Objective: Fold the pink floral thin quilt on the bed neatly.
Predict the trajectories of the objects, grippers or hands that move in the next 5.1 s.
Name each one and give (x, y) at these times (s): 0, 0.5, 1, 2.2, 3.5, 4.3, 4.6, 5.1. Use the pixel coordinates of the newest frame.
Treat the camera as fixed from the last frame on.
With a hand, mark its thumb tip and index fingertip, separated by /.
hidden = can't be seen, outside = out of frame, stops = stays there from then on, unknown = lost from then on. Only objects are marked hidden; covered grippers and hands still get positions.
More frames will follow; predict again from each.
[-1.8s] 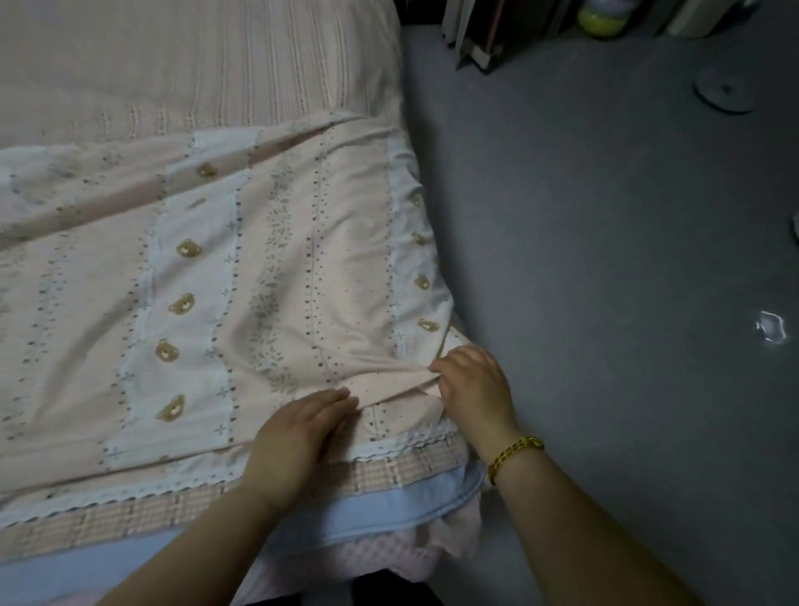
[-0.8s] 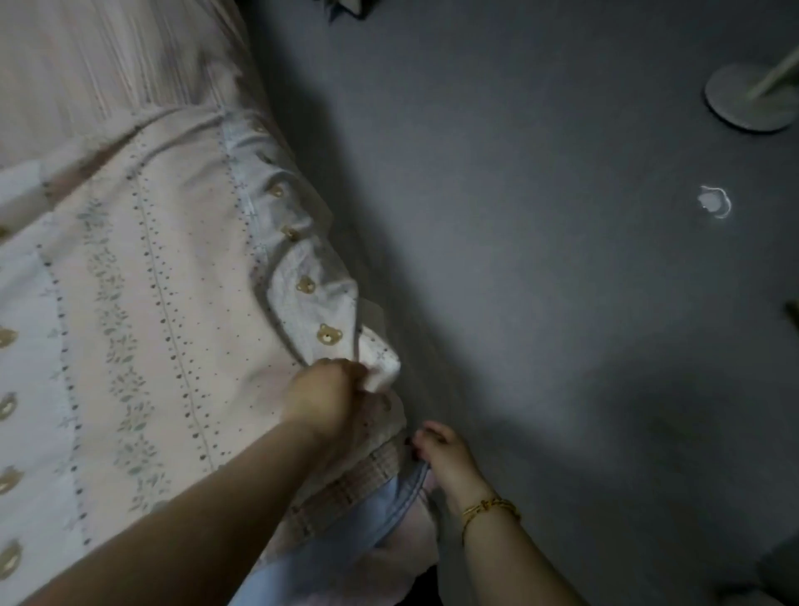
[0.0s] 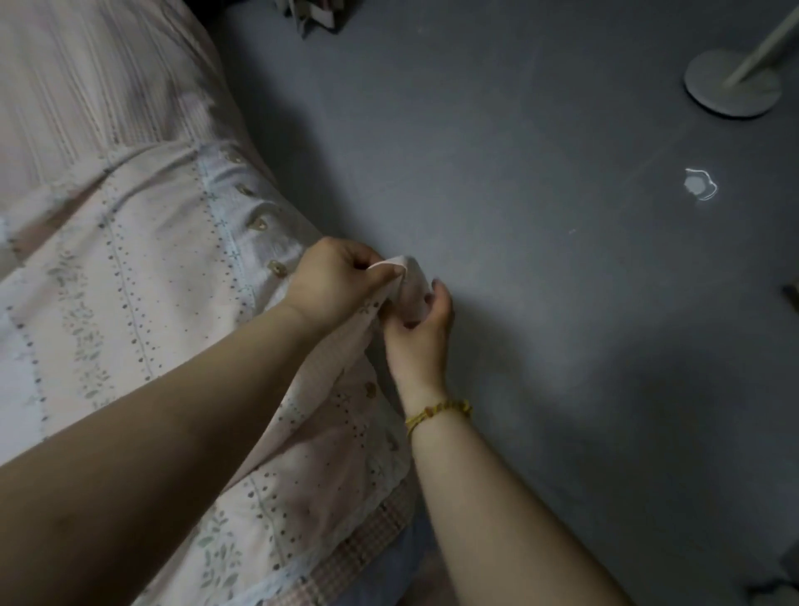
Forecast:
pink floral thin quilt with bear stripes: (137, 281) (214, 316) (258, 313) (191, 261) hidden hidden hidden hidden
left hand: (397, 258)/(390, 272) (428, 402)/(417, 392) (439, 409)/(420, 398) (490, 204)/(466, 231) outside unknown
right hand: (380, 298)/(423, 277) (473, 370)/(460, 362) (495, 436)/(488, 434) (495, 259)/(457, 230) outside outside unknown

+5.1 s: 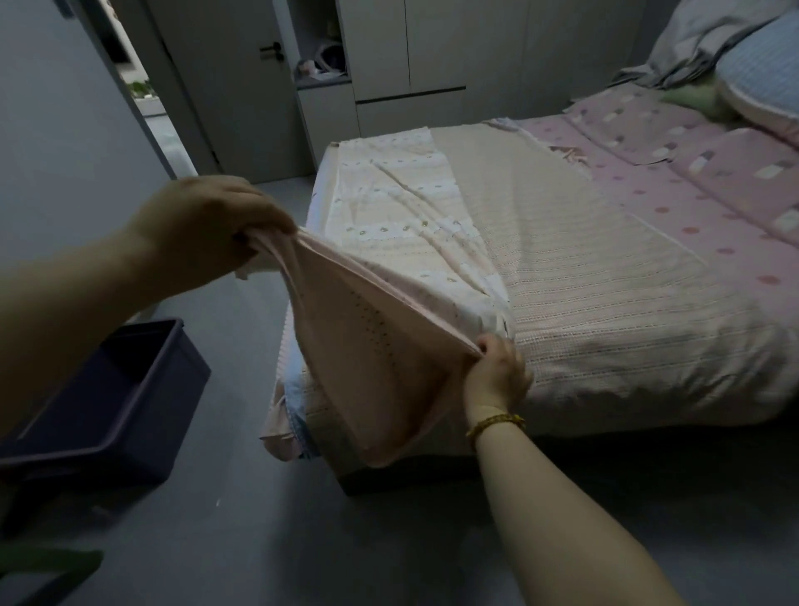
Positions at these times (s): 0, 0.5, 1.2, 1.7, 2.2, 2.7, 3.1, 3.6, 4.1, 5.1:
pink floral thin quilt with bear stripes: (399, 250) (397, 284) (400, 235) (391, 236) (375, 248) (368, 253) (366, 254) (371, 257) (382, 269) (483, 339)
left hand: (260, 258)/(291, 236) (212, 396)/(239, 354) (399, 328)/(397, 314) (357, 342)/(373, 342) (348, 358)/(341, 350) (352, 376)/(343, 362) (324, 368)/(316, 356) (327, 364)/(326, 345) (310, 390)/(302, 377) (323, 520)/(341, 525)
right hand: (492, 347)/(478, 337) (622, 391)/(601, 377) (401, 345)/(388, 334) (393, 356)/(384, 353) (365, 410)/(345, 402) (351, 359)/(366, 371) (338, 374)/(342, 377) (333, 364)/(322, 363) (367, 401)/(355, 373) (738, 426)/(702, 416)

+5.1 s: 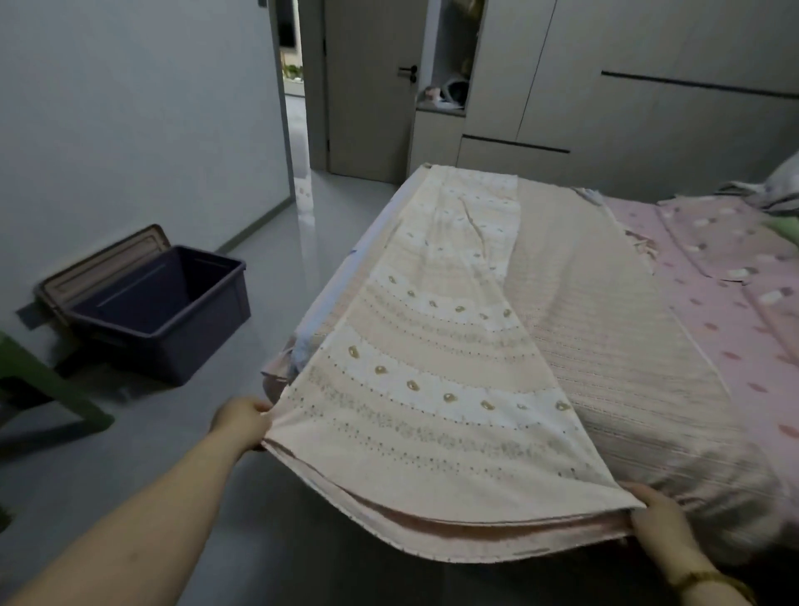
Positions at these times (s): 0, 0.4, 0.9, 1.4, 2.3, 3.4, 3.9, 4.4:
pink floral thin quilt with bear stripes: (443, 344) (469, 279) (456, 357) (461, 331) (462, 299) (470, 265) (472, 227) (462, 256)
left hand: (272, 418)/(282, 427) (220, 372)/(226, 354) (240, 433)/(247, 415) (253, 397)/(275, 384) (371, 346)/(352, 332) (346, 315)/(337, 325) (366, 256)/(371, 257) (390, 290)/(369, 286)
right hand: (629, 501)/(607, 486) (697, 468)/(658, 422) (722, 562)/(679, 534) (663, 481)/(662, 469) (538, 388)/(543, 382) (575, 388)/(573, 390) (580, 300)/(573, 298) (518, 324)/(536, 323)

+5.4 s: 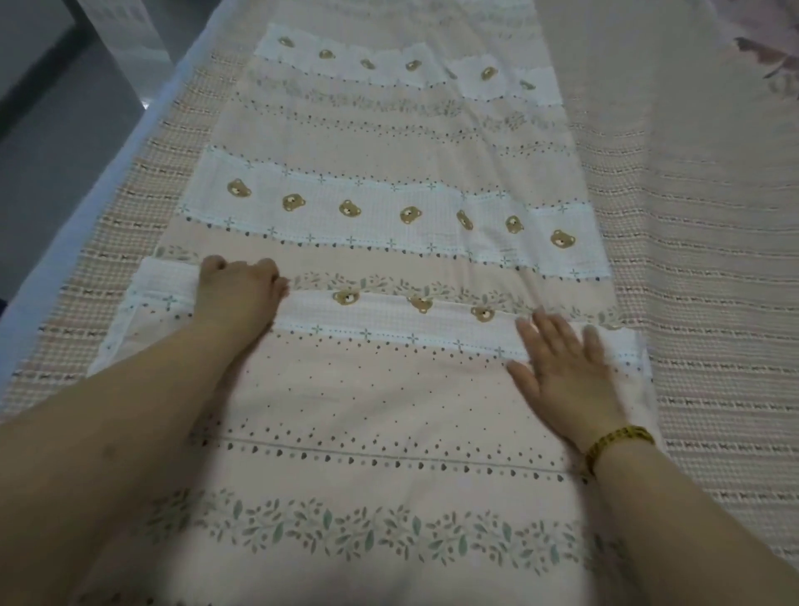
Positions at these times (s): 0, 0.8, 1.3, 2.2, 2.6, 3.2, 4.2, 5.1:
pink floral thin quilt with bear stripes: (393, 275) (397, 266) (387, 269) hidden hidden (395, 244) (405, 271) (384, 269)
left hand: (276, 266)/(259, 270) (165, 596)/(194, 600) (81, 514)/(121, 490) unknown
right hand: (512, 361)/(517, 307) outside (606, 555)/(612, 537) unknown

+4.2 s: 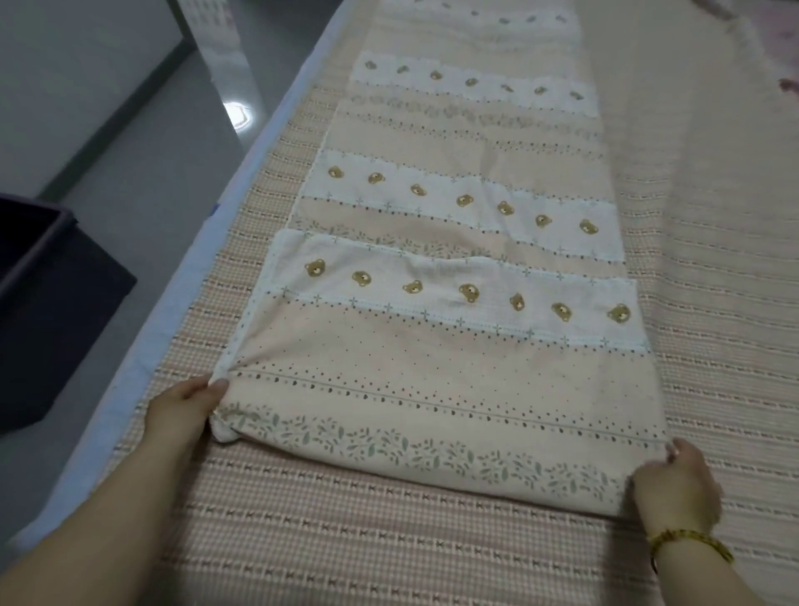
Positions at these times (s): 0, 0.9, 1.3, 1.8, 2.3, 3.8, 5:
pink floral thin quilt with bear stripes: (456, 262) (439, 260) (448, 256) (448, 256) (448, 256) (401, 234) (489, 309)
left hand: (227, 378)/(215, 373) (256, 274)/(246, 270) (363, 288)/(362, 259) (390, 296)/(375, 260) (330, 323)/(305, 286) (294, 257)/(320, 243) (283, 247)/(352, 274)
right hand: (652, 464)/(671, 449) (389, 364)/(406, 355) (402, 337)/(417, 313) (593, 329)/(621, 306) (407, 357)/(421, 328) (252, 441)/(278, 454) (294, 338)/(335, 379)

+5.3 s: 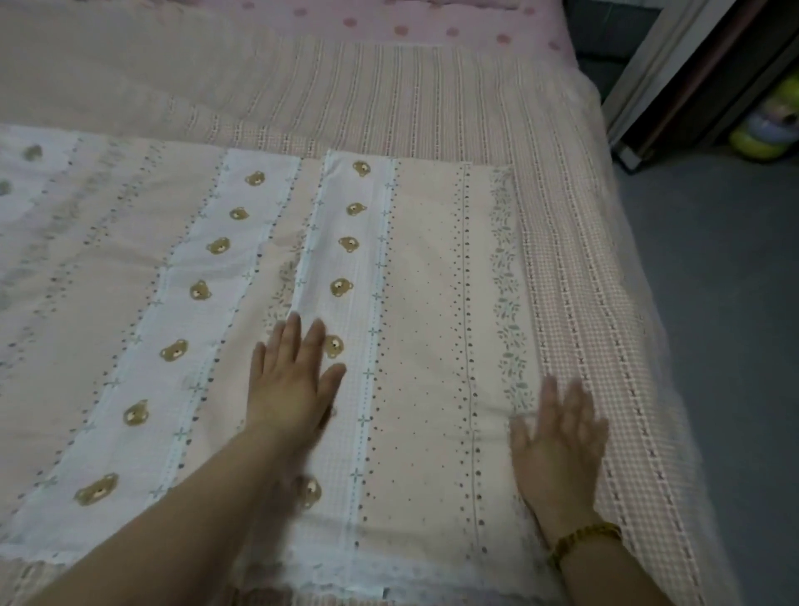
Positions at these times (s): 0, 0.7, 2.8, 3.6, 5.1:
pink floral thin quilt with bear stripes: (250, 337) (250, 337) (46, 286) outside outside
left hand: (345, 350)/(314, 306) (540, 274)/(514, 229) (110, 139)/(117, 101) outside/(53, 273) (195, 481)/(175, 403)
right hand: (510, 403)/(551, 362) (497, 366)/(515, 342) outside (72, 209)/(122, 177) (236, 290)/(291, 281)

